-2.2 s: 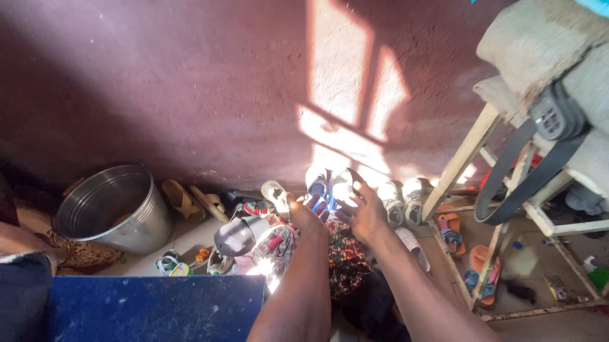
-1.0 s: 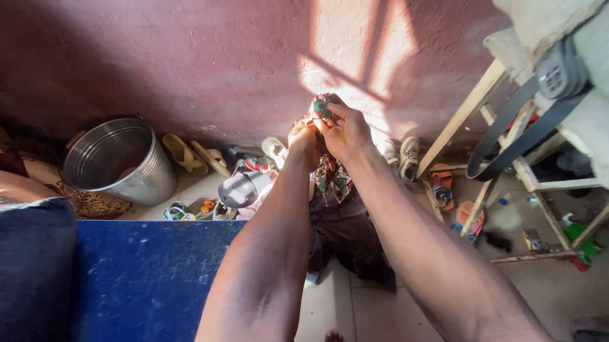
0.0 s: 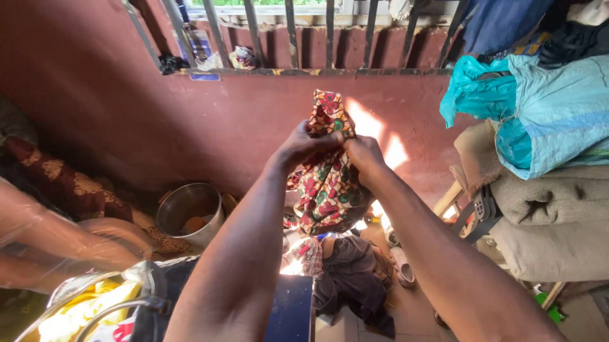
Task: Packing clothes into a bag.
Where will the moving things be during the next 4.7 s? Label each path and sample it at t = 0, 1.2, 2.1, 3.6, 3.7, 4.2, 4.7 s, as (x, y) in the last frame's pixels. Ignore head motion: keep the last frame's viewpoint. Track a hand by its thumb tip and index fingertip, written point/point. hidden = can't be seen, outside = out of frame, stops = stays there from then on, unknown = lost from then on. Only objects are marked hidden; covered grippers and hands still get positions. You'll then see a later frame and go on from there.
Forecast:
red and green floral cloth: (325, 176) outside (127, 300) (141, 319) (87, 332) (225, 183) (215, 309)
left hand: (339, 134)/(339, 127) (49, 86)/(80, 90) outside/(23, 75) (145, 137)/(164, 117) (104, 101)/(131, 74) (181, 204)/(220, 204) (175, 205)/(191, 209)
right hand: (337, 141)/(333, 141) (186, 238)/(193, 185) (331, 75)/(317, 68) (343, 186)/(377, 180) (307, 140)/(339, 145) (273, 226)/(268, 221) (330, 213)/(323, 213)

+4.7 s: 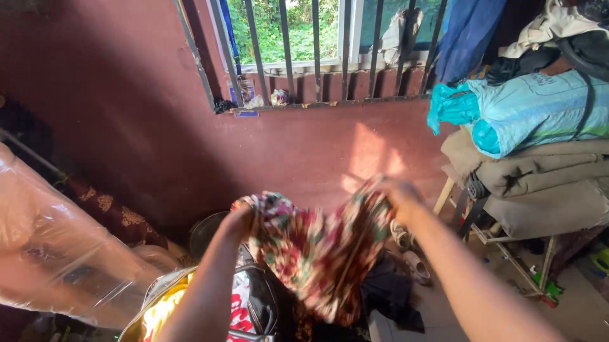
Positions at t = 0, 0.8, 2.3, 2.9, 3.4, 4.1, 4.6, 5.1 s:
red and green floral cloth: (319, 247) (317, 190) (346, 155) (345, 199) (337, 178) (347, 205) (362, 207) (358, 196)
left hand: (255, 197)/(268, 199) (240, 132)/(260, 134) (186, 90)/(190, 89) (287, 133)/(290, 118) (244, 126)/(249, 112) (207, 152)/(204, 149) (222, 131)/(229, 114) (185, 149)/(174, 161)
right hand: (376, 183)/(369, 186) (440, 98)/(429, 97) (543, 79)/(523, 79) (403, 127)/(401, 122) (446, 115)/(450, 111) (498, 113)/(520, 98) (486, 109)/(495, 91) (517, 104)/(525, 95)

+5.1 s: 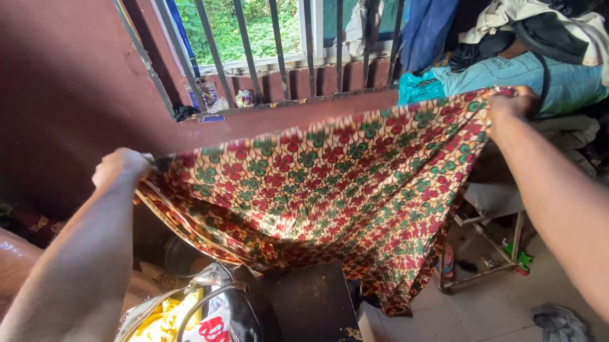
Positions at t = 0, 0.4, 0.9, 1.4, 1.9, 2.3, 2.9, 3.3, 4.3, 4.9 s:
red and green floral cloth: (333, 195) (322, 201) (285, 230) (278, 196) (303, 197) (318, 180) (312, 209) (318, 216) (319, 210) (334, 180)
left hand: (148, 161)/(137, 175) (88, 151)/(94, 152) (137, 103)/(141, 97) (272, 90)/(262, 83) (269, 87)/(247, 76) (303, 162)/(290, 149) (282, 139)/(284, 138) (301, 193)/(301, 195) (289, 191)/(290, 183) (280, 193)/(278, 180)
right hand: (471, 96)/(478, 88) (522, 98)/(522, 93) (395, 209)/(392, 189) (275, 101)/(287, 86) (283, 116)/(282, 113) (306, 57)/(312, 61) (304, 140)/(304, 137) (311, 165)/(316, 167) (327, 145)/(331, 140) (354, 64)/(378, 53)

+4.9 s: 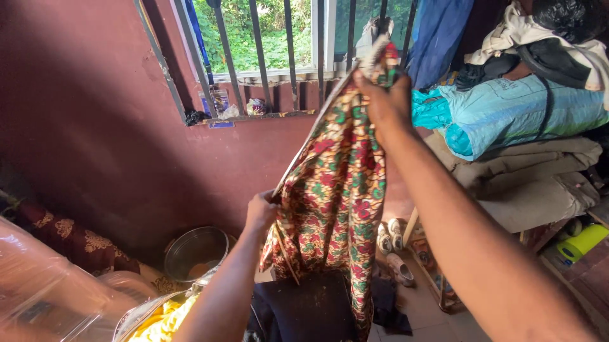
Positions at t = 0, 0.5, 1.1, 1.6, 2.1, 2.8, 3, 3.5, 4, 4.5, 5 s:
red and green floral cloth: (333, 190) (349, 190) (355, 199) (353, 192) (335, 197) (327, 216) (315, 220) (319, 227) (314, 218) (307, 207) (302, 185)
left hand: (279, 201)/(278, 188) (325, 240)/(326, 238) (311, 220)/(312, 216) (244, 194)/(241, 184) (214, 189)/(205, 182) (221, 170)/(220, 181) (250, 160)/(257, 167) (282, 146)/(281, 149) (289, 136)/(293, 136) (289, 121)/(294, 118) (279, 154)/(279, 144)
right hand: (354, 76)/(378, 65) (359, 66)/(369, 57) (390, 66)/(392, 56) (464, 37)/(483, 33) (479, 58)/(506, 67) (441, 104)/(453, 110) (399, 112)/(403, 115) (358, 133)/(357, 136) (323, 125)/(322, 132) (302, 140)/(300, 137) (323, 93)/(318, 91)

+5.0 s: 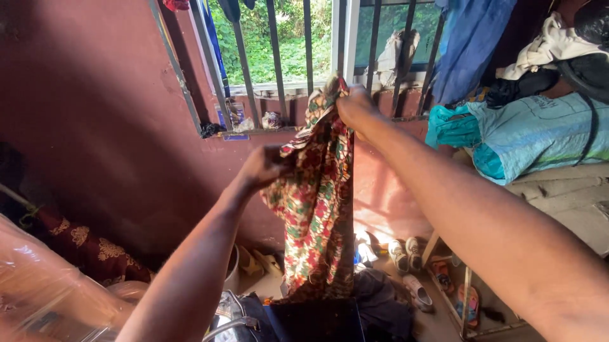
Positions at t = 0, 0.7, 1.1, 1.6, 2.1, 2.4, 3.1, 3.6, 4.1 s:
red and green floral cloth: (316, 195) (300, 163) (309, 186) (310, 193) (311, 186) (314, 147) (311, 213) (310, 219) (319, 233)
left hand: (295, 163)/(294, 152) (252, 136)/(235, 114) (227, 144)/(226, 142) (224, 146)/(217, 135) (230, 138)/(230, 118) (237, 160)/(243, 142) (258, 169)/(259, 164) (251, 193)/(255, 187) (255, 179)/(266, 183)
right hand: (341, 102)/(336, 100) (408, 55)/(421, 39) (394, 98)/(401, 87) (400, 106)/(399, 93) (397, 104)/(400, 105) (424, 50)/(417, 50) (361, 180)/(360, 178) (360, 182)/(359, 181) (361, 176)/(352, 174)

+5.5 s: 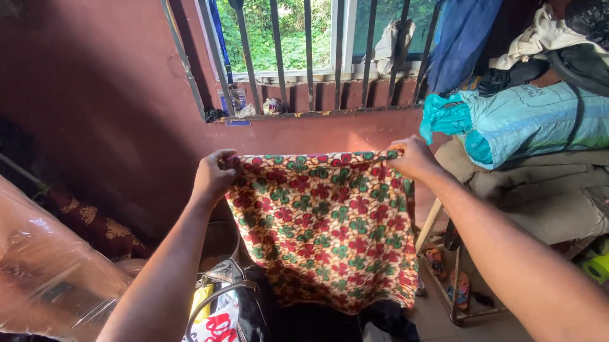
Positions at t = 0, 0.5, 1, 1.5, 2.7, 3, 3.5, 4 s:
red and green floral cloth: (324, 228) (321, 205) (324, 196) (332, 201) (326, 223) (315, 232) (322, 262) (325, 246)
left hand: (239, 166)/(234, 151) (209, 146)/(213, 144) (183, 141)/(186, 143) (317, 128)/(325, 124) (309, 167)/(311, 167) (287, 160)/(302, 162) (303, 216)/(312, 221) (297, 214)/(293, 201)
right hand: (385, 170)/(387, 163) (415, 128)/(411, 124) (452, 110)/(445, 106) (338, 153)/(331, 149) (347, 187)/(335, 176) (346, 213)/(343, 205) (350, 234)/(340, 221) (349, 220)/(351, 205)

